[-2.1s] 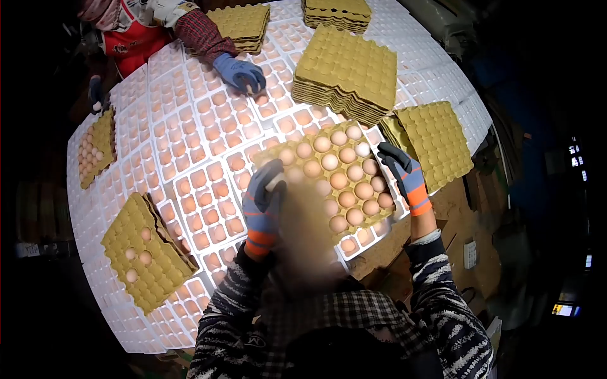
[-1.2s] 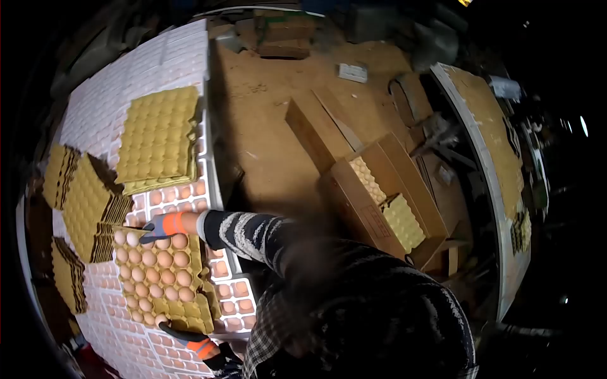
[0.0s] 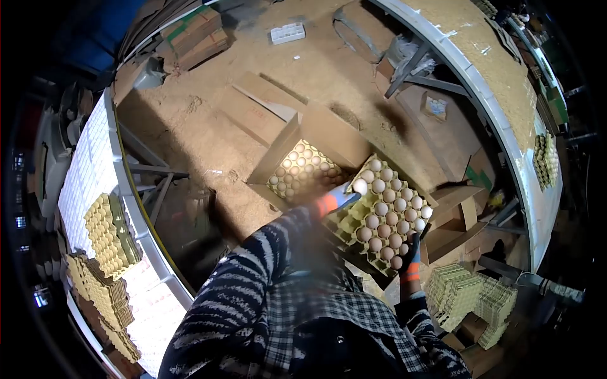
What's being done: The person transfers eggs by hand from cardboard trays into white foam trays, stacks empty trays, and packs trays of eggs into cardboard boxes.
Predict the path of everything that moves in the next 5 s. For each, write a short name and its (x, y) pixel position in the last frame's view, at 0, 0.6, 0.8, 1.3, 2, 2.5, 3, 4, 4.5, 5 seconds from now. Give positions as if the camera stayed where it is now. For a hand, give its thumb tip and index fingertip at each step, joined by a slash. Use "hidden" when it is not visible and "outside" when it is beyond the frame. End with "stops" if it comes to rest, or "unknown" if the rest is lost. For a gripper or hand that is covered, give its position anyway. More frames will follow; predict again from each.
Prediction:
partly filled cardboard tray of brown eggs: (384, 216) (380, 215) (382, 213) (369, 211) hidden hidden hidden hidden hidden hidden
small stack of empty cardboard trays: (110, 235) (110, 235) (110, 235) (110, 235) (112, 237) (81, 252) (88, 297) hidden hidden hidden
tall stack of empty cardboard trays: (98, 289) (98, 289) (98, 289) (98, 289) (98, 289) (98, 289) (98, 289) (104, 297) (134, 363) (145, 365)
left hand: (360, 197)/(363, 182) (367, 193)/(365, 182) (365, 190)/(365, 180) (333, 191)/(322, 169) (119, 260)/(126, 267) (94, 290)/(94, 296) (102, 347)/(107, 346) (127, 337)/(124, 328) (159, 374)/(158, 370) (156, 356)/(156, 357)
right hand: (412, 237)/(406, 231) (412, 235)/(404, 230) (411, 234)/(404, 228) (391, 217)/(390, 211) (100, 197)/(100, 184) (90, 216)/(83, 219) (86, 290)/(86, 282) (106, 294)/(100, 293) (115, 348)/(111, 346) (139, 312)/(134, 316)

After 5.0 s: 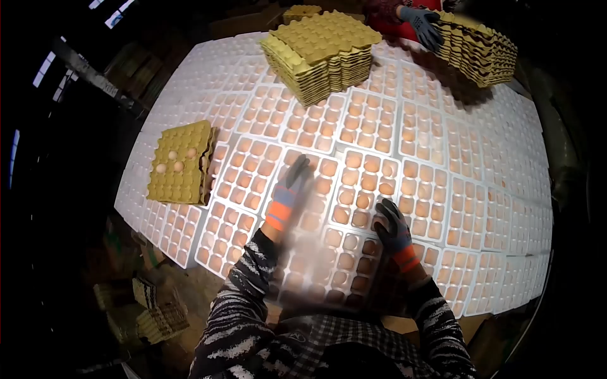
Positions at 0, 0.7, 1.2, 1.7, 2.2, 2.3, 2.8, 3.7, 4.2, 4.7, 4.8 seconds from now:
cardboard tray with four eggs: (180, 163) (186, 164) (189, 125) (200, 106) (200, 106) (200, 106) (200, 106) hidden hidden hidden hidden
cardboard tray of cracked and mixed eggs: hidden hidden (177, 177) (180, 168) (175, 181) (176, 192) outside (328, 269) (338, 239) stops
left hand: (301, 176)/(301, 159) (146, 168)/(155, 176) (124, 157)/(132, 149) (164, 166)/(170, 165) (158, 173)/(164, 169) (156, 185)/(164, 177) (288, 361)/(299, 361) (320, 277)/(320, 275) (322, 248)/(322, 246) (317, 242)/(319, 240) (322, 257)/(323, 255)
right hand: (377, 225)/(380, 206) (200, 172)/(218, 154) (185, 131)/(197, 117) (210, 162)/(223, 158) (188, 182)/(210, 174) (190, 203)/(216, 191) outside (338, 261)/(342, 256) (342, 232)/(346, 227) (334, 239)/(339, 236) (326, 257)/(332, 253)

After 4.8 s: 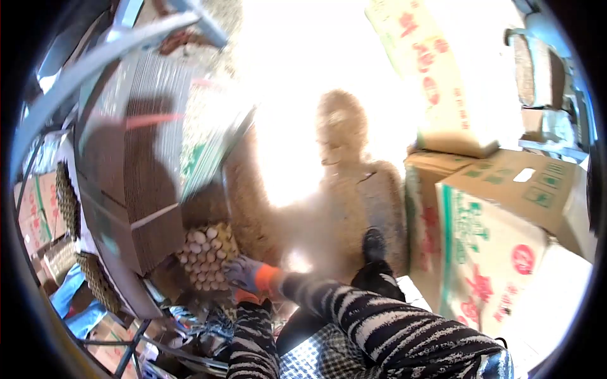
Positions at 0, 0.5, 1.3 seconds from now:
left hand: (251, 270)/(251, 264) (397, 336)/(326, 296) unknown
right hand: (236, 281)/(227, 272) (358, 269)/(356, 231) unknown

